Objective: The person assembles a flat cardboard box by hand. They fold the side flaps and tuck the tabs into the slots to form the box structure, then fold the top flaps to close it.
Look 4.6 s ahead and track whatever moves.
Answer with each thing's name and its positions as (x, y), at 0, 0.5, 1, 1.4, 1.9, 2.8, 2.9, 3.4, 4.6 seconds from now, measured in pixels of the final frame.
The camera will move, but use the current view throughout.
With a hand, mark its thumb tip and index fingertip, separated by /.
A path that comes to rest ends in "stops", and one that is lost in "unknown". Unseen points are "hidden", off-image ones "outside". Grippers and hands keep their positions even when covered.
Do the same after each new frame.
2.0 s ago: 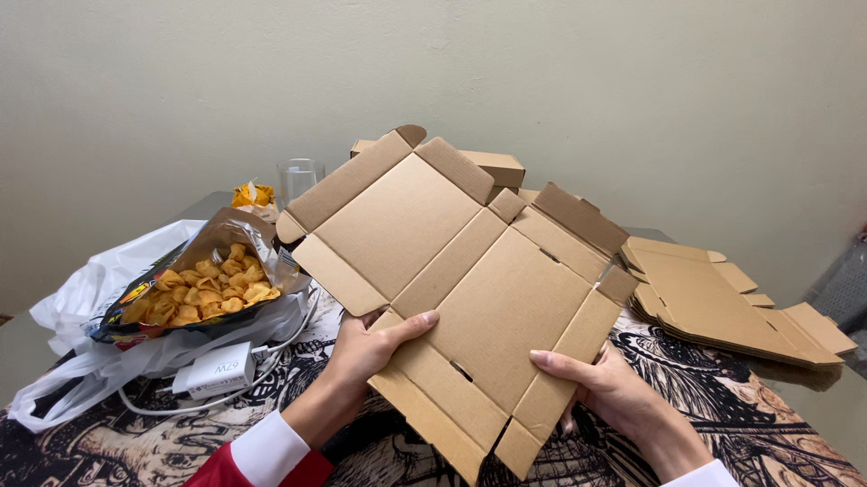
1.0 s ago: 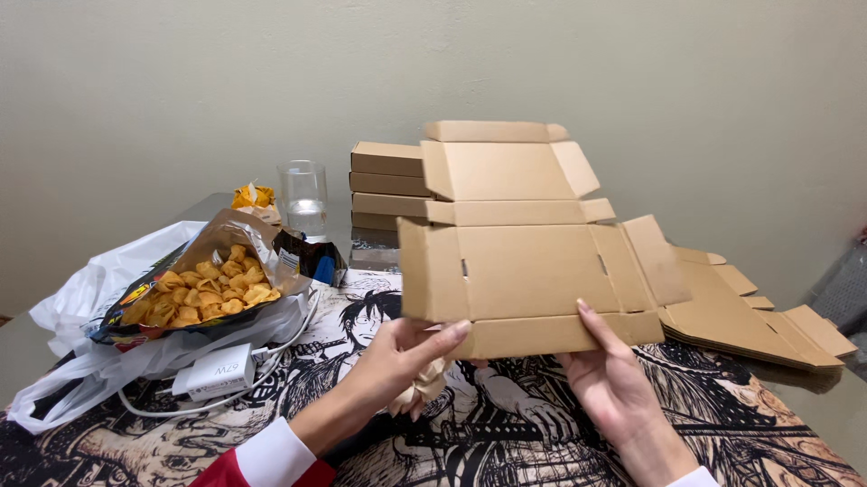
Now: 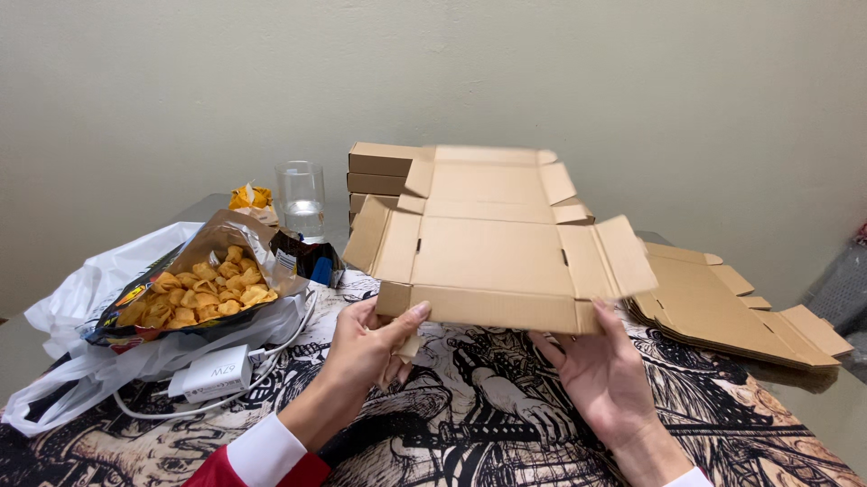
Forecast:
brown cardboard box being folded: (490, 241) (484, 227) (516, 195) (516, 191) (496, 197) (492, 194) (491, 194) (494, 193) (496, 205)
left hand: (428, 307)/(418, 324) (425, 306)/(415, 322) (445, 321)/(424, 346) (411, 297)/(433, 321) (447, 320)/(436, 339) (426, 305)/(401, 358) (425, 305)/(411, 351) stops
right hand: (596, 304)/(585, 277) (611, 300)/(574, 280) (593, 310)/(587, 300) (594, 311)/(588, 300) (575, 320)/(580, 314) (565, 316)/(571, 268) (564, 316)/(570, 272) (560, 316)/(590, 272) (577, 309)/(580, 275)

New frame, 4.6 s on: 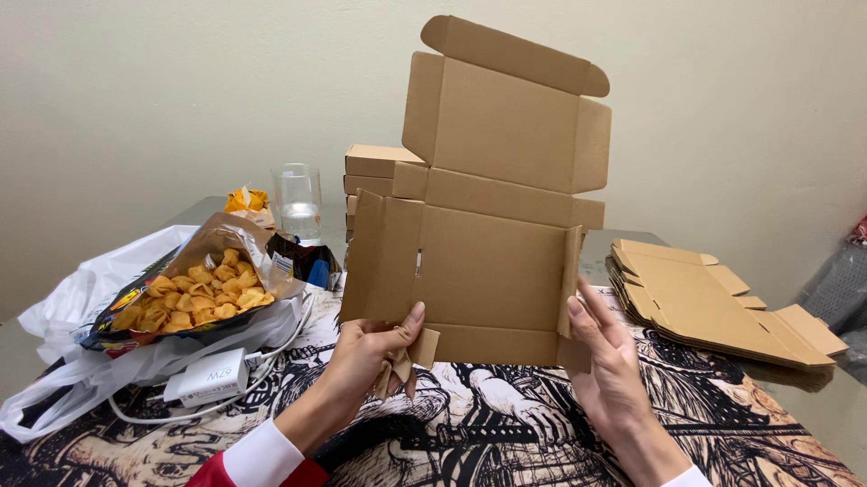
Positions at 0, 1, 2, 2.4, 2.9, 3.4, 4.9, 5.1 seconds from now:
brown cardboard box being folded: (493, 206) (488, 214) (495, 227) (491, 227) (483, 224) (489, 229) (491, 273) (490, 284)
crumpled beige tissue: (393, 371) (391, 367) (391, 337) (380, 332) (376, 333) (382, 326) hidden hidden
left hand: (428, 310)/(411, 356) (422, 306)/(404, 357) (448, 327)/(426, 280) (420, 309)/(418, 272) (411, 306)/(408, 268) (421, 302)/(410, 274) (411, 324)/(410, 319) (415, 304)/(420, 303)
right hand: (574, 309)/(576, 275) (541, 325)/(579, 281) (584, 310)/(580, 281) (586, 303)/(574, 282) (574, 309)/(562, 285) (579, 306)/(565, 285) (580, 327)/(567, 309) (577, 327)/(563, 313)

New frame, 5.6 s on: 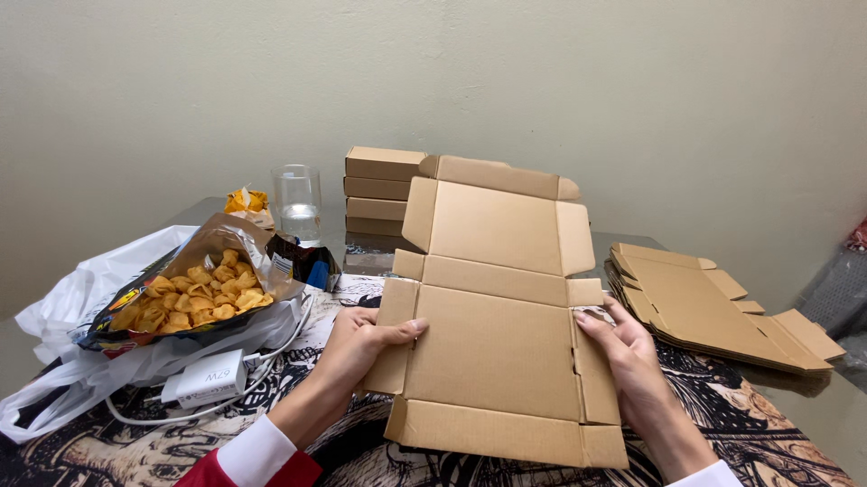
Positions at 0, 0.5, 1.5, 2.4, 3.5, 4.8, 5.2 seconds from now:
brown cardboard box being folded: (494, 300) (497, 305) (497, 313) (488, 331) (496, 338) (469, 384) (470, 407)
left hand: (424, 328)/(426, 326) (431, 326)/(435, 325) (421, 325)/(429, 275) (409, 307)/(423, 308) (422, 312)/(437, 311) (393, 289)/(408, 288) (399, 310)/(409, 313)
right hand: (581, 316)/(579, 294) (582, 317)/(572, 293) (583, 316)/(583, 277) (593, 305)/(579, 280) (592, 306)/(587, 285) (576, 298)/(542, 315) (556, 346)/(539, 331)

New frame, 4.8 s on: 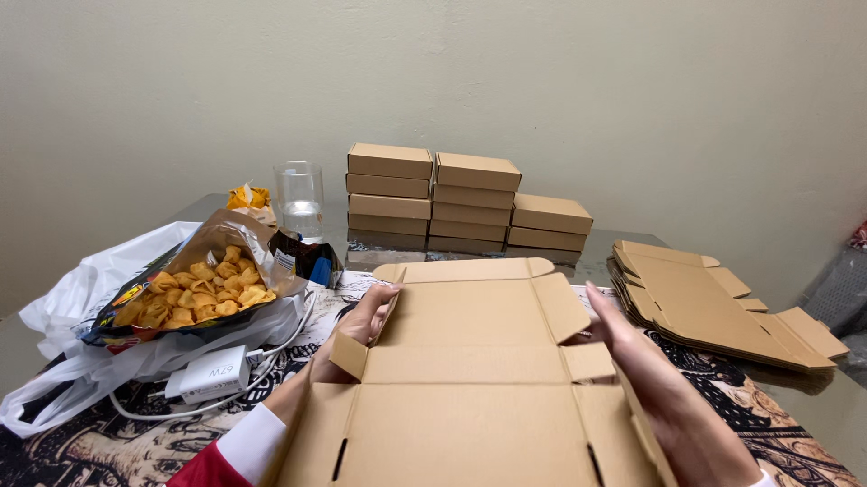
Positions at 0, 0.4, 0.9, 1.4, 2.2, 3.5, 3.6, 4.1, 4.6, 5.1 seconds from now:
brown cardboard box being folded: (471, 381) (472, 404) (473, 403) (476, 409) (472, 409) (478, 404) (478, 397) (512, 396) stops
left hand: (395, 286)/(410, 285) (401, 307)/(411, 310) (395, 331)/(396, 299) (403, 303)/(412, 309) (405, 308)/(405, 326) (387, 333)/(401, 315) (385, 330)/(384, 316) (380, 326)/(383, 335) stops
right hand: (580, 295)/(545, 312) (559, 343)/(542, 329) (556, 358)/(527, 331) (556, 362)/(521, 339) (552, 359)/(529, 317) (554, 336)/(554, 316) (564, 332)/(563, 316) (576, 358)/(560, 312) (579, 387)/(575, 351) (596, 405)/(597, 386)

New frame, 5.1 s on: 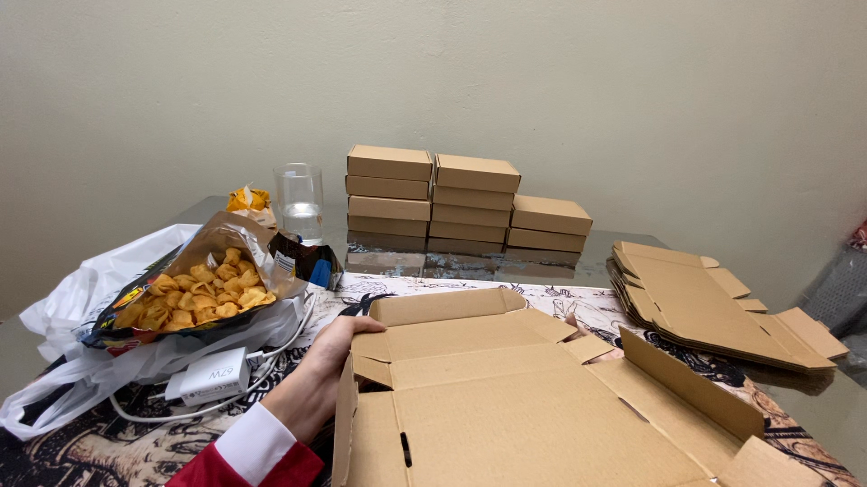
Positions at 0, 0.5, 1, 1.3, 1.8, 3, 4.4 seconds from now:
brown cardboard box being folded: (515, 400) (515, 399) (502, 368) (495, 363) (480, 370) (500, 379) (446, 343)
crumpled beige tissue: hidden hidden (356, 369) (357, 370) (356, 378) (390, 345) (367, 377)
left hand: (382, 326)/(386, 331) (379, 325)/(382, 327) (360, 303)/(361, 298) (355, 306)/(351, 295) (358, 312)/(362, 288) (409, 350)/(449, 318) (390, 315)/(379, 328)
right hand: (599, 407)/(600, 388) (622, 306)/(615, 304) (677, 300)/(659, 290) (669, 281)/(649, 269) (501, 383)/(484, 339) (508, 379)/(498, 350) (500, 386)/(490, 347)

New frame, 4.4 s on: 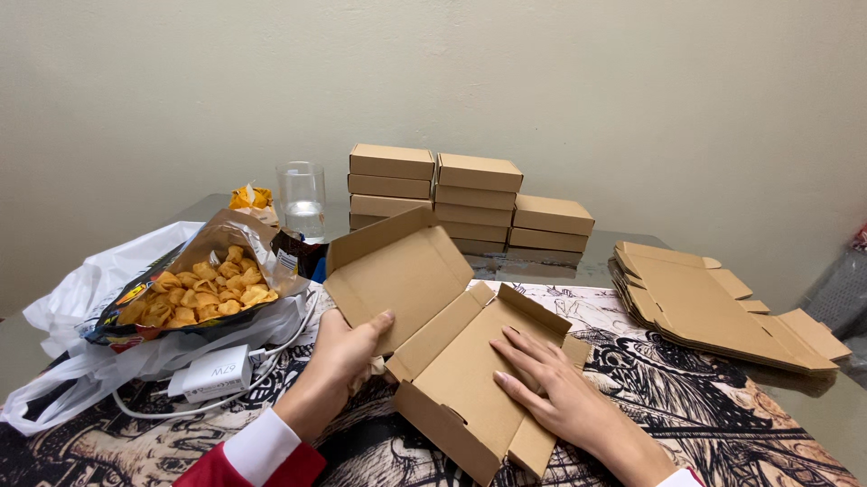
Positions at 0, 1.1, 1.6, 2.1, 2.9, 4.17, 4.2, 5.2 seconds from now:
brown cardboard box being folded: (447, 338) (449, 316) (447, 280) (513, 296) (498, 298) (495, 307) (495, 307) (493, 317)
crumpled beige tissue: (368, 371) (382, 368) (405, 368) (414, 347) (412, 349) (417, 350) (417, 350) (409, 343)
left hand: (392, 310)/(381, 322) (409, 312)/(406, 343) (430, 311)/(412, 344) (453, 375)/(448, 282) (460, 374)/(443, 277) (465, 376)/(444, 282) (465, 375)/(443, 281) (456, 328)/(433, 296)
right hand: (501, 380)/(491, 342) (518, 345)/(523, 303) (538, 340)/(539, 314) (542, 350)/(536, 331) (567, 320)/(553, 299) (551, 320)/(546, 296) (552, 319)/(545, 295) (539, 325)/(540, 292)

